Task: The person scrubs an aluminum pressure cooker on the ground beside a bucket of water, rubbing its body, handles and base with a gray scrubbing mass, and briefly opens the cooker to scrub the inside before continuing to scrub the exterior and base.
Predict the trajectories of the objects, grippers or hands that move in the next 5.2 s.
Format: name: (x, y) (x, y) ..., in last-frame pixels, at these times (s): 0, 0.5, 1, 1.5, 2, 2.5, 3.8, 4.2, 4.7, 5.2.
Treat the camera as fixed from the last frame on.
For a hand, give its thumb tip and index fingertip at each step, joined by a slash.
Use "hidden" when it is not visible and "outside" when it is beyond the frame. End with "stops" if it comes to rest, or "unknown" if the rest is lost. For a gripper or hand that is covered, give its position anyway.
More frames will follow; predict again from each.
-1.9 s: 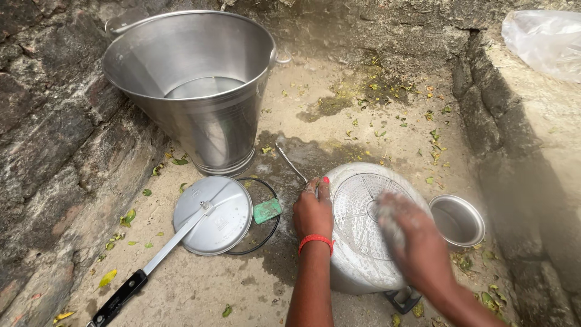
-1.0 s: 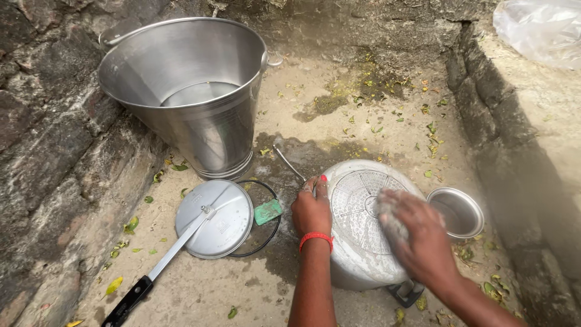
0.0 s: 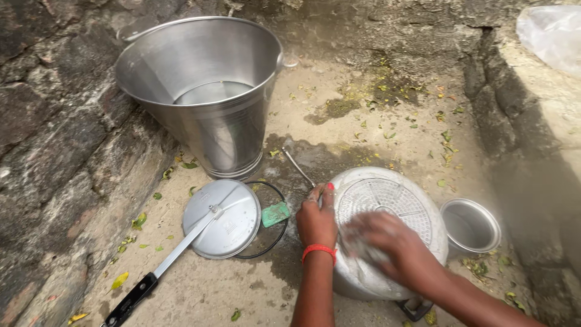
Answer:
gray scrubbing mass: (359, 243) (389, 198) (350, 219) (403, 212) (387, 227) (353, 201) (399, 230) (347, 201) (418, 218) (345, 207)
right hand: (365, 260)/(352, 244) (380, 201)/(383, 186) (349, 224)/(348, 203) (396, 218)/(397, 201) (386, 238)/(382, 214) (352, 209)/(350, 198) (393, 232)/(389, 216) (346, 212)/(344, 195) (411, 216)/(407, 205) (345, 215)/(340, 193)

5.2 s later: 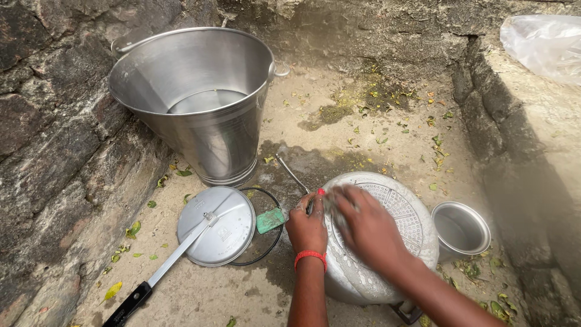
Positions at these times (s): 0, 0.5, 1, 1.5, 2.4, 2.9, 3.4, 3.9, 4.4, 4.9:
gray scrubbing mass: (338, 209) (410, 204) (337, 217) (395, 199) (355, 181) (366, 184) (367, 186) (369, 186) (371, 185) (364, 201)
left hand: (320, 195)/(316, 196) (323, 190)/(317, 194) (319, 193)/(316, 195) (320, 193)/(319, 194) (318, 192)/(315, 194) (319, 189)/(317, 190) (306, 149)/(327, 146) (377, 167)/(366, 152) (360, 172)/(341, 156) (340, 197)/(324, 176)
right hand: (338, 217)/(333, 195) (403, 202)/(400, 191) (341, 232)/(331, 207) (391, 203)/(390, 192) (348, 181)/(354, 165) (361, 188)/(365, 168) (361, 186)/(367, 169) (372, 192)/(374, 181) (364, 191)/(372, 170) (359, 210)/(359, 184)

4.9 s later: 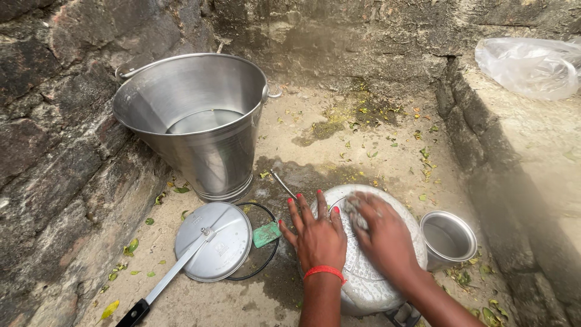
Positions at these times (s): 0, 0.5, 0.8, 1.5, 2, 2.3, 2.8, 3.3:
gray scrubbing mass: (358, 214) (347, 207) (374, 188) (383, 218) (376, 216) stops
left hand: (335, 211)/(319, 190) (334, 212)/(321, 193) (335, 209)/(321, 193) (359, 206)/(356, 169) (314, 160)/(275, 143) (285, 191)/(246, 186) (307, 204)/(269, 187) (311, 202)/(278, 192)
right hand: (353, 223)/(352, 198) (346, 219)/(345, 192) (369, 189)/(368, 177) (377, 234)/(381, 204) (376, 229)/(380, 203) (375, 225)/(379, 203) stops

